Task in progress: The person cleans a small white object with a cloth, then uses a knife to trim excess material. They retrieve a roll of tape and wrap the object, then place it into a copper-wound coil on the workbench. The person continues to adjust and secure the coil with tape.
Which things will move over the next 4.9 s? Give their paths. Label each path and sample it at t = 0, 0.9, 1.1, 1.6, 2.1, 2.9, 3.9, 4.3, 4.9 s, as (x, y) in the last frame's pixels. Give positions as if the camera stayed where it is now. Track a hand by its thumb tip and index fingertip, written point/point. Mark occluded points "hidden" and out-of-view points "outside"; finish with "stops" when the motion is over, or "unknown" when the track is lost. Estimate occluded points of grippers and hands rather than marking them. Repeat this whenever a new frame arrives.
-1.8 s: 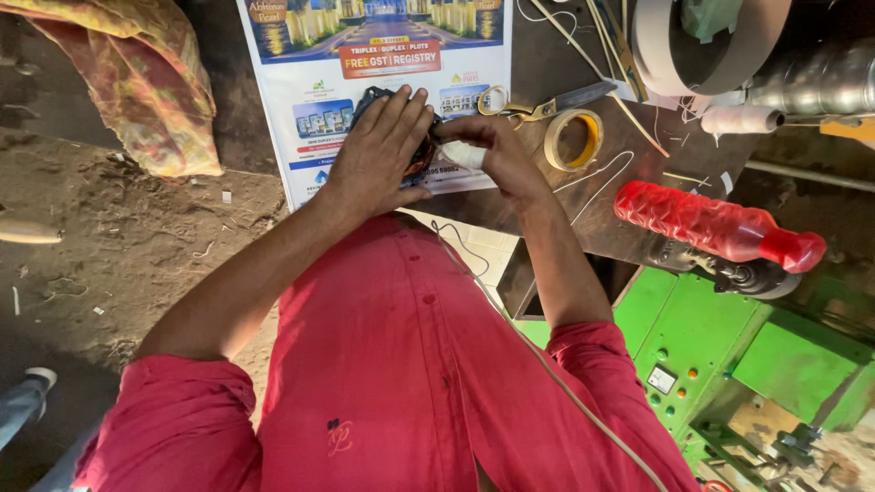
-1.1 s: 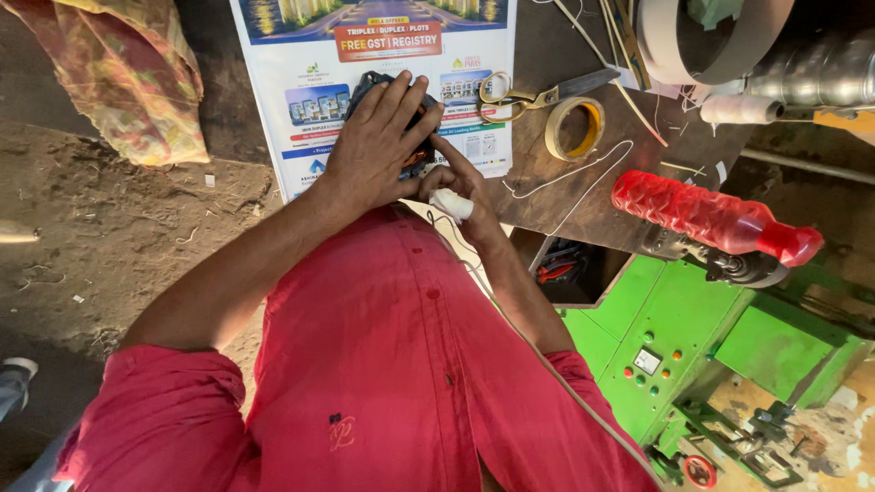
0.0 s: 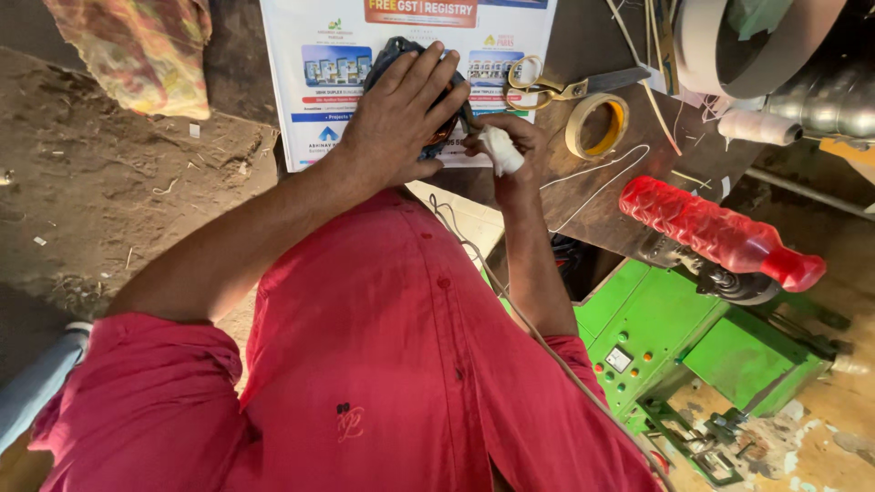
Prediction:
copper-wound stator coil: (417, 96) (423, 94) (431, 96) (429, 96) (457, 98) (457, 98) (418, 95) (402, 97) (415, 95)
left hand: (437, 164)/(463, 80) (433, 166)/(463, 84) (431, 158)/(465, 85) (437, 152)/(456, 97) (518, 98)/(495, 25) (488, 82)/outside (245, 46)/outside (277, 35)/outside (410, 133)/(418, 126)
right hand: (494, 140)/(480, 122) (434, 175)/(442, 137) (434, 178)/(447, 139) (485, 182)/(496, 151) (513, 185)/(524, 160) (516, 182)/(529, 157) (372, 81)/outside (344, 24)/outside (534, 129)/(552, 108)

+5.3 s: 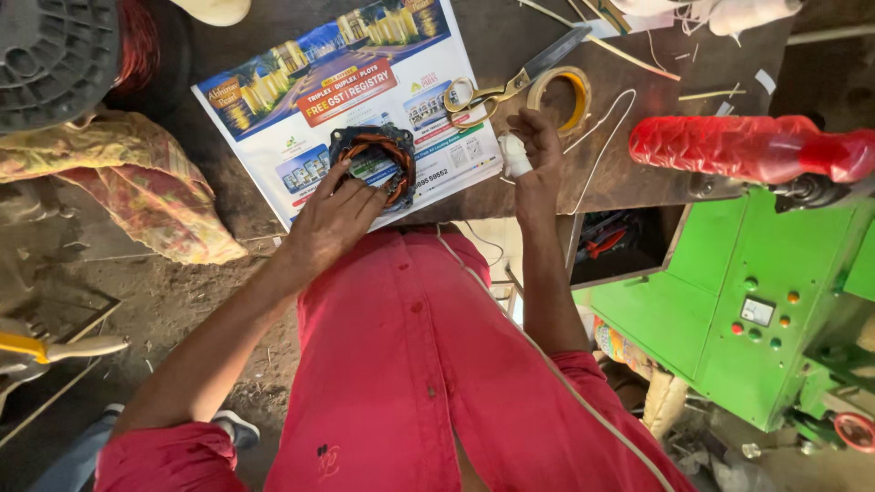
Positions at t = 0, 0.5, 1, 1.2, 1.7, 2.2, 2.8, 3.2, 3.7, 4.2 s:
brass-handled scissors: (517, 83) (517, 83) (517, 83) (517, 83) (517, 83) (517, 83) (517, 83) (517, 83) (511, 99) (510, 131)
length of white string: (608, 113) (608, 113) (608, 113) (608, 113) (608, 113) (608, 113) (594, 144) (464, 218) (441, 225) hidden
left hand: (368, 205)/(379, 196) (378, 174)/(365, 140) (354, 142)/(348, 141) (361, 149)/(350, 142) (399, 165)/(385, 141) (514, 169)/(531, 163) (508, 221)/(526, 199) (427, 261)/(424, 264) (358, 264)/(364, 276) (356, 259)/(370, 258)
right hand: (509, 142)/(525, 112) (524, 134)/(530, 98) (575, 144)/(585, 117) (583, 152)/(591, 133) (515, 189)/(523, 176) (578, 195)/(582, 186) (519, 219)/(506, 217) (471, 198)/(458, 186) (466, 170)/(471, 151) (495, 182)/(512, 155)

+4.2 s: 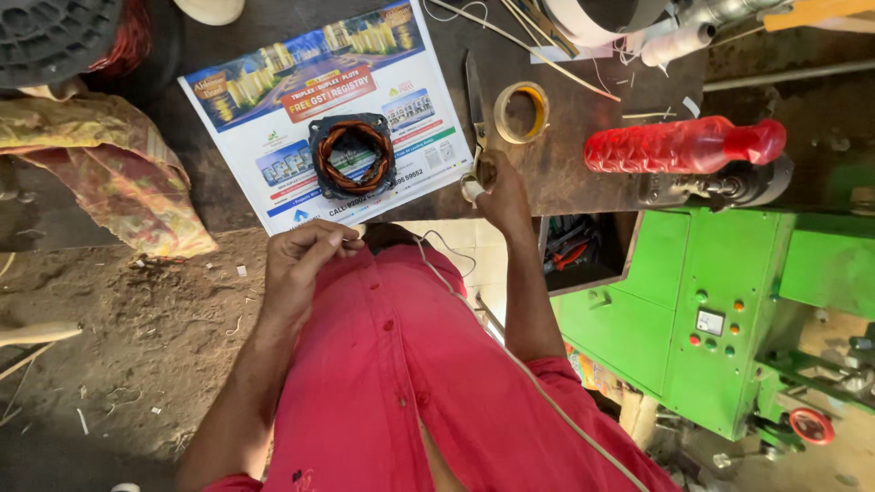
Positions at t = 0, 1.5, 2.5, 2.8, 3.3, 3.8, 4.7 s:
brass-handled scissors: (480, 141) (491, 242) (511, 181) (492, 156) stops
length of white string: hidden (450, 185) (300, 245) (314, 287) (390, 327) (342, 343) (407, 266)
left hand: (337, 237)/(350, 236) (439, 195)/(456, 213) (202, 297)/(235, 294) (256, 329)/(286, 331) (378, 381)/(395, 363) (379, 404)/(372, 392) (346, 281)/(338, 257)
right hand: (468, 183)/(483, 159) (543, 275)/(516, 270) (526, 210)/(518, 214) (503, 202)/(512, 174) (523, 218)/(508, 187) (402, 389)/(376, 379) (446, 284)/(445, 276)

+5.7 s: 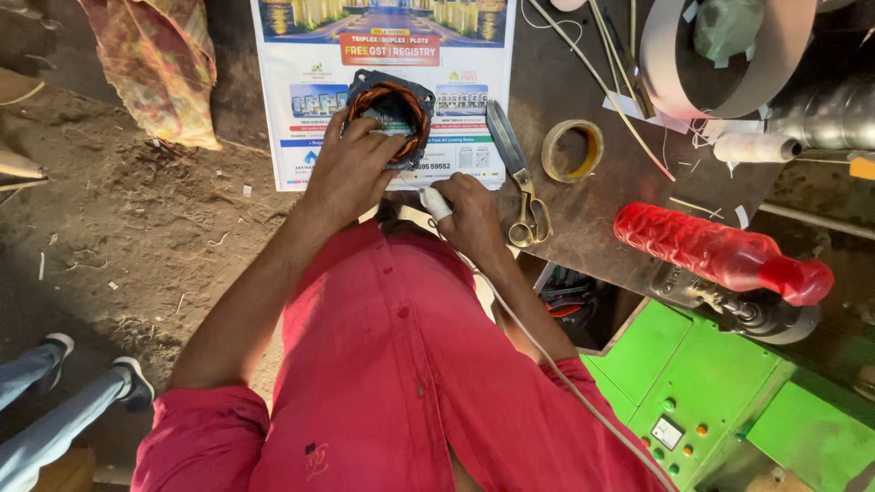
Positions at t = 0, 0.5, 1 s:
right hand: (425, 194)/(432, 190) (403, 188)/(425, 199) (395, 174)/(414, 181)

